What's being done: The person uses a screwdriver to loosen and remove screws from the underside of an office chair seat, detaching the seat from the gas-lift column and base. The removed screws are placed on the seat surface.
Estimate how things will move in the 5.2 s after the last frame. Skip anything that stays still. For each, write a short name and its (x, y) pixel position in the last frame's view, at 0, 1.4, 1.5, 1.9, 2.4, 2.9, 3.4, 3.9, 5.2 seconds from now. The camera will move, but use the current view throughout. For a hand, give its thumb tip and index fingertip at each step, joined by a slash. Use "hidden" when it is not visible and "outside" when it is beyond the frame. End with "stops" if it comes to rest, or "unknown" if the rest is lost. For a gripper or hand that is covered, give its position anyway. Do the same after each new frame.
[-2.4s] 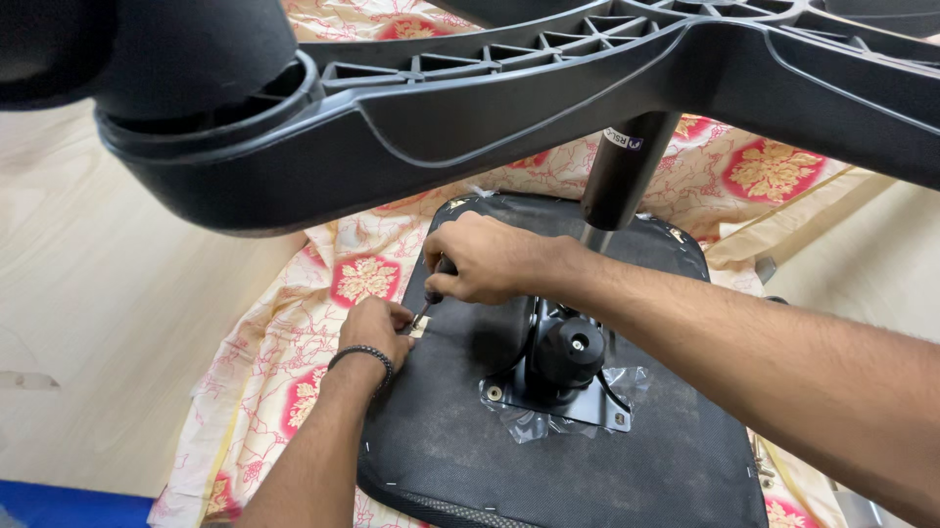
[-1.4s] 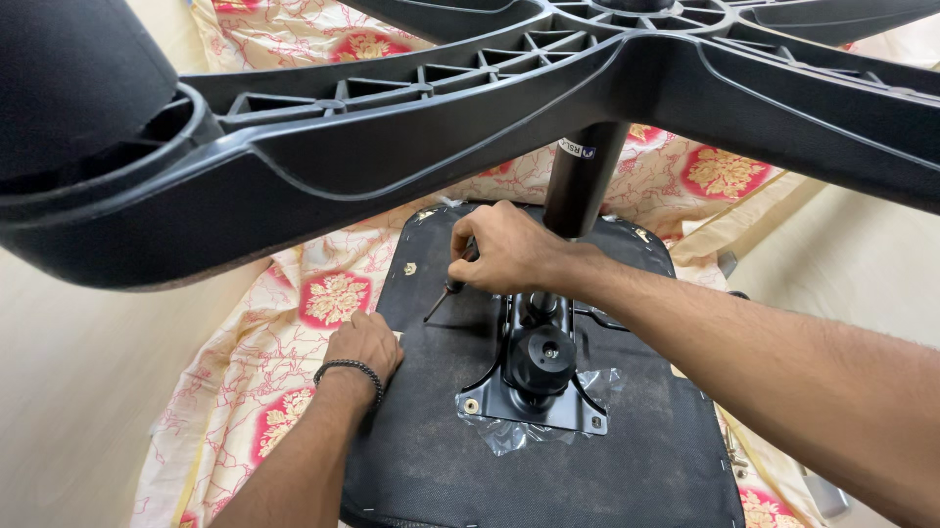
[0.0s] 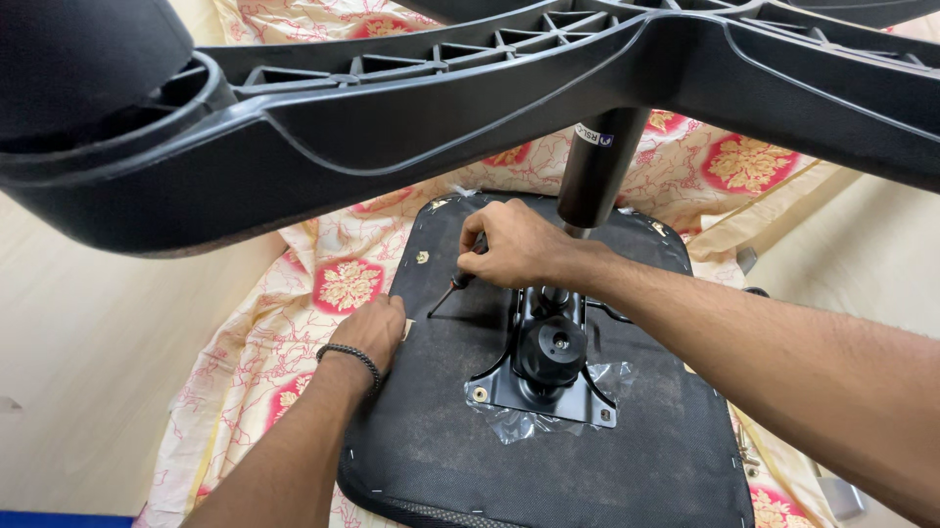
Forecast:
left hand: (388, 319)/(390, 311) (398, 322)/(391, 330) (399, 322)/(394, 330) (397, 318)/(391, 326) (393, 327)/(386, 318) (399, 332)/(394, 314) (402, 322)/(393, 320) (392, 323)/(390, 326) (415, 322)/(389, 335)

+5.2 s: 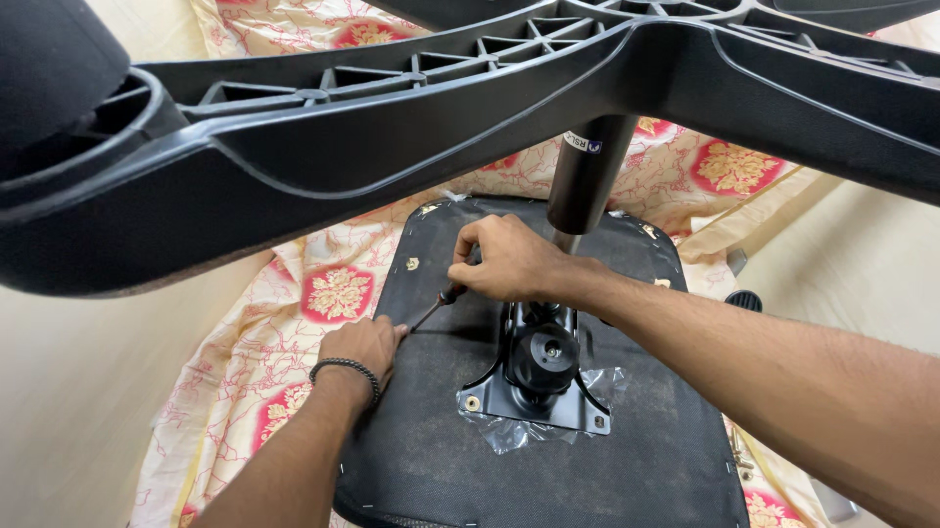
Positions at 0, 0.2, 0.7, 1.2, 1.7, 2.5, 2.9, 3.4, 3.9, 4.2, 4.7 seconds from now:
left hand: (404, 329)/(378, 344) (403, 342)/(379, 333) (387, 330)/(378, 336) (389, 333)/(381, 338) (396, 332)/(375, 334) (391, 338)/(380, 338) (385, 331)/(378, 339) (383, 332)/(378, 335) (372, 350)/(379, 327) (395, 339)/(386, 333) (389, 335)/(376, 339)

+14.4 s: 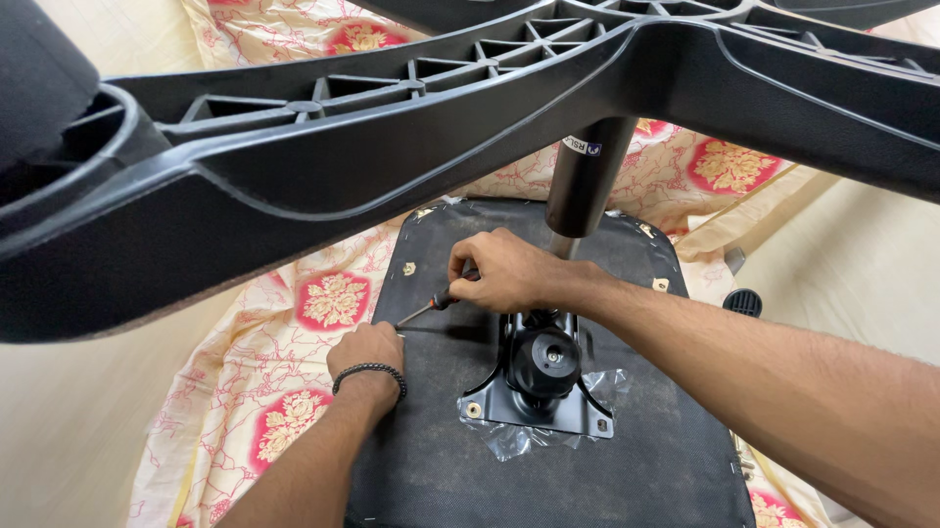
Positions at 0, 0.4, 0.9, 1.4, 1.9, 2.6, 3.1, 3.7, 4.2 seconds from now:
black and red screwdriver: (442, 299) (444, 297) (443, 305) (444, 321) stops
left hand: (389, 336)/(382, 347) (400, 340)/(380, 337) (387, 348)/(387, 338) (403, 349)/(382, 350) (412, 350)/(379, 348) (407, 340)/(392, 336) (401, 352)/(394, 346) stops
right hand: (456, 289)/(460, 286) (459, 288)/(464, 282) (455, 295)/(460, 287) (459, 318)/(467, 303) (463, 323)/(470, 308) stops

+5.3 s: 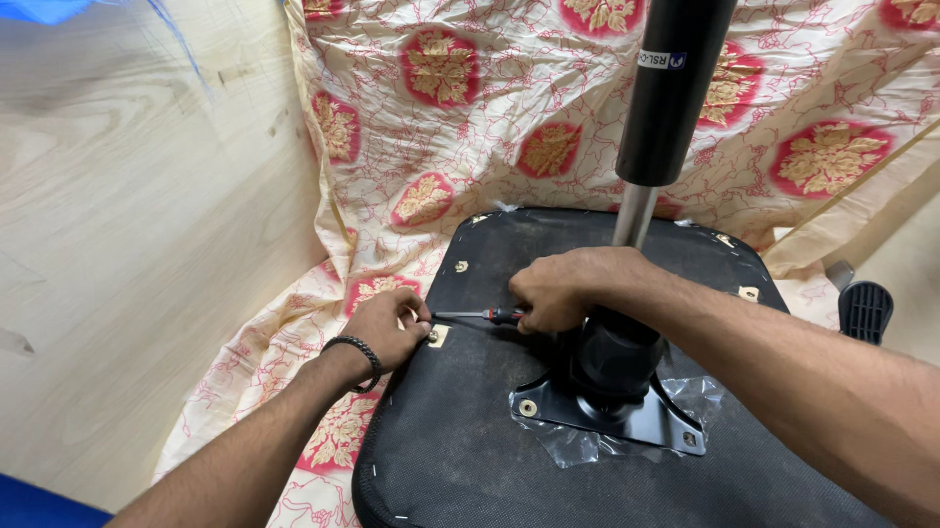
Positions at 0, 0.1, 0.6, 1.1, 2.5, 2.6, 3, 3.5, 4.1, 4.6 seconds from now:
black and red screwdriver: (499, 315) (493, 304) (493, 288) (488, 290) (450, 263) (447, 261) (445, 246) (450, 243) (510, 230) (532, 263)
right hand: (526, 330)/(543, 315) (512, 316)/(531, 305) (507, 285)/(537, 284) (510, 288)/(531, 278) (453, 256)/(489, 248) (454, 256)/(484, 250) (475, 234)/(451, 245) (482, 230)/(442, 238) (560, 222)/(512, 220) (572, 265)/(538, 249)

